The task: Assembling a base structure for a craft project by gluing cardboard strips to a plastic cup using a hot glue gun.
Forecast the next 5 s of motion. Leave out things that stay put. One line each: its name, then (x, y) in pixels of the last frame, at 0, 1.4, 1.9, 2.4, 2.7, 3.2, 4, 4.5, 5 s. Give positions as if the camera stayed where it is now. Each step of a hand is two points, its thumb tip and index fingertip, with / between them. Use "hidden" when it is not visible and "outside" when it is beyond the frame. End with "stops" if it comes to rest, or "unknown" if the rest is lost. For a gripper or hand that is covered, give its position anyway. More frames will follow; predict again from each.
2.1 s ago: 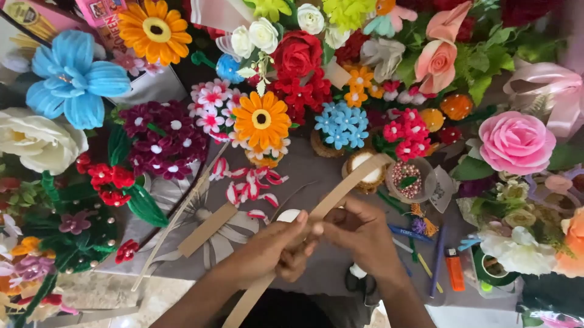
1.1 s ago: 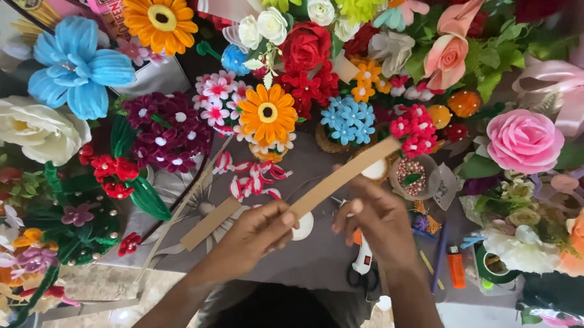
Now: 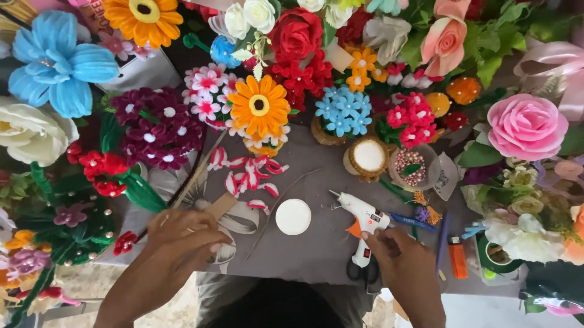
small white cup: (293, 217) (293, 217) (321, 217) (324, 171) (323, 163) (331, 154) (322, 154) stops
white hot glue gun: (364, 219) (382, 214) (411, 213) (418, 192) (408, 193) (396, 209) (380, 214) (376, 210) (376, 208)
narrow cardboard strip: (275, 207) (300, 176) (252, 243) stops
left hand: (215, 247)/(229, 248) (306, 242)/(298, 191) (318, 240)/(320, 197) (313, 169)/(326, 150) (316, 150)/(323, 153) (310, 128)/(349, 143) (302, 128)/(342, 143) (302, 128)/(341, 142) (308, 129)/(340, 143)
right hand: (366, 240)/(377, 243) (381, 239)/(389, 233) (408, 236)/(401, 216) (392, 198)/(378, 192) (391, 200)/(368, 200) (388, 218)/(374, 208) (367, 219)/(362, 228) (361, 216)/(361, 229) (361, 214)/(362, 217)

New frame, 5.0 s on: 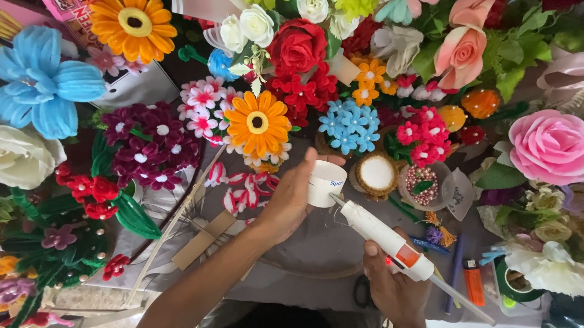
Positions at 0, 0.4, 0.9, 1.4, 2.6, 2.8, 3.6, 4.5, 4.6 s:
white hot glue gun: (386, 241) (386, 241) (387, 241) (388, 242) (394, 246) (396, 248) (403, 251) stops
left hand: (311, 153)/(345, 165) (323, 157)/(349, 168) (323, 157)/(348, 166) (322, 158)/(350, 170) (321, 155)/(343, 168) (319, 155)/(344, 171) (313, 150)/(356, 181) (313, 150)/(362, 186) (314, 150)/(363, 187)
right hand: (368, 242)/(370, 244) (368, 246)/(371, 238) (368, 245)/(367, 242) (368, 246)/(371, 266) (377, 249)/(370, 261) (378, 249)/(371, 262) (383, 249)/(377, 262) (383, 252)/(377, 247) (383, 253)/(376, 257)

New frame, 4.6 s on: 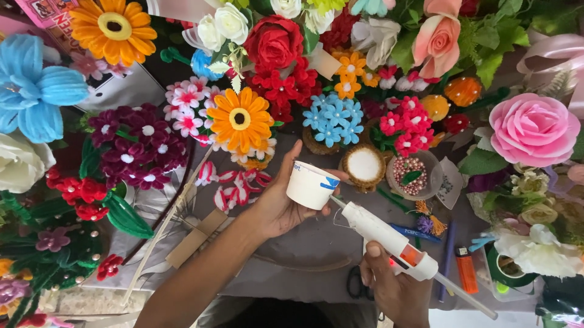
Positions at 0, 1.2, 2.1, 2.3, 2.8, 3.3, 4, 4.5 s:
long wide cardboard strip: (299, 268) (299, 268) (299, 268) (299, 268) (296, 270) (293, 271) (375, 259) (359, 224)
small white cup: (312, 187) (304, 195) (312, 200) (312, 200) (312, 206) (159, 233) (273, 231) (328, 201)
white hot glue gun: (390, 241) (413, 231) (368, 234) (366, 229) (341, 236) stops
left hand: (298, 144)/(347, 178) (280, 141)/(335, 189) (289, 149)/(340, 192) (292, 149)/(340, 194) (290, 147)/(342, 200) (85, 176)/(199, 206) (237, 164)/(292, 206) (300, 148)/(341, 187)
right hand: (371, 242)/(365, 247) (392, 244)/(394, 243) (355, 238)/(354, 254) (357, 231)/(385, 254) (323, 246)/(348, 233) (226, 245)/(222, 246) (372, 260)/(355, 241) (365, 236)/(358, 252)

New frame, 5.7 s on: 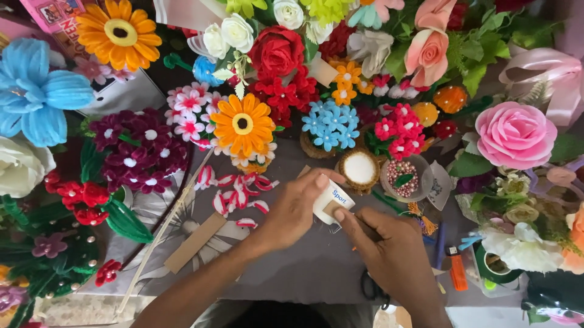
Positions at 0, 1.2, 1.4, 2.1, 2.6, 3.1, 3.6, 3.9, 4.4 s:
long wide cardboard strip: (338, 210) (336, 204) (334, 205) (325, 199) (326, 200) (324, 200) (325, 201) (327, 202) (337, 210)
small white cup: (332, 203) (329, 195) (327, 195) (323, 195) (324, 195) (322, 194) (324, 195) (329, 196) (342, 203)
left hand: (324, 176)/(344, 188) (320, 185)/(340, 179) (317, 183)/(340, 183) (309, 176)/(339, 184) (309, 174)/(344, 185) (297, 175)/(344, 184) (309, 173)/(352, 180) (312, 178)/(334, 172) (322, 184)/(335, 190)
right hand: (340, 217)/(362, 249) (348, 219)/(358, 242) (345, 219)/(362, 244) (343, 215)/(364, 240) (345, 216)/(359, 244) (344, 214)/(351, 236) (343, 217)/(346, 213) (348, 219)/(349, 199) (354, 228)/(353, 188)

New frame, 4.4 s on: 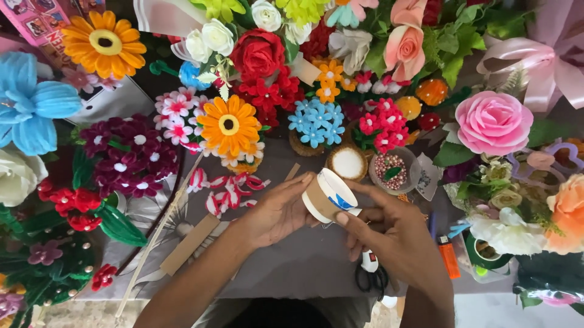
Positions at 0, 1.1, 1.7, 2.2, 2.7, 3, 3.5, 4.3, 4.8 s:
long wide cardboard strip: (325, 203) (323, 210) (325, 210) (347, 197) (334, 206) (320, 206) (396, 218) (371, 208) (377, 213)
small white cup: (329, 196) (332, 199) (333, 198) (353, 190) (340, 199) (330, 203) (326, 198) stops
left hand: (310, 179)/(323, 184) (315, 188)/(329, 187) (317, 200)/(331, 169) (311, 182)/(313, 179) (305, 185)/(313, 150) (330, 212)/(339, 183) (315, 185)/(334, 181) (316, 191)/(325, 175) (316, 193)/(323, 177)
right hand: (341, 219)/(339, 181) (340, 225)/(343, 181) (340, 224)/(342, 183) (362, 214)/(365, 179) (347, 217)/(347, 187) (337, 225)/(340, 193) (390, 294)/(389, 272) (357, 205)/(350, 214) (361, 205)/(354, 219)

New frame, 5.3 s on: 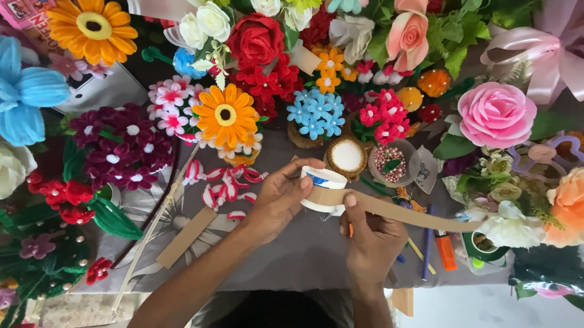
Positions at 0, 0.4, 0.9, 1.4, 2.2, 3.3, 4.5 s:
long wide cardboard strip: (379, 207) (386, 214) (381, 211) (421, 213) (228, 161) (148, 154) (195, 137)
small white cup: (323, 190) (321, 187) (320, 188) (323, 187) (336, 192) (310, 189) (320, 190)
white hot glue gun: (339, 212) (339, 212) (339, 212) (339, 212) (339, 212) (378, 230) (364, 222)
left hand: (309, 180)/(323, 167) (303, 170)/(325, 166) (315, 189)/(324, 171) (308, 172)/(327, 170) (293, 183)/(297, 189) (287, 166)/(320, 174) (308, 177)/(319, 176)
right hand: (351, 196)/(348, 200) (346, 195)/(345, 203) (344, 195)/(342, 201) (348, 205)/(355, 199) (285, 216)/(284, 186) (376, 259)/(388, 245) (358, 233)/(371, 236)

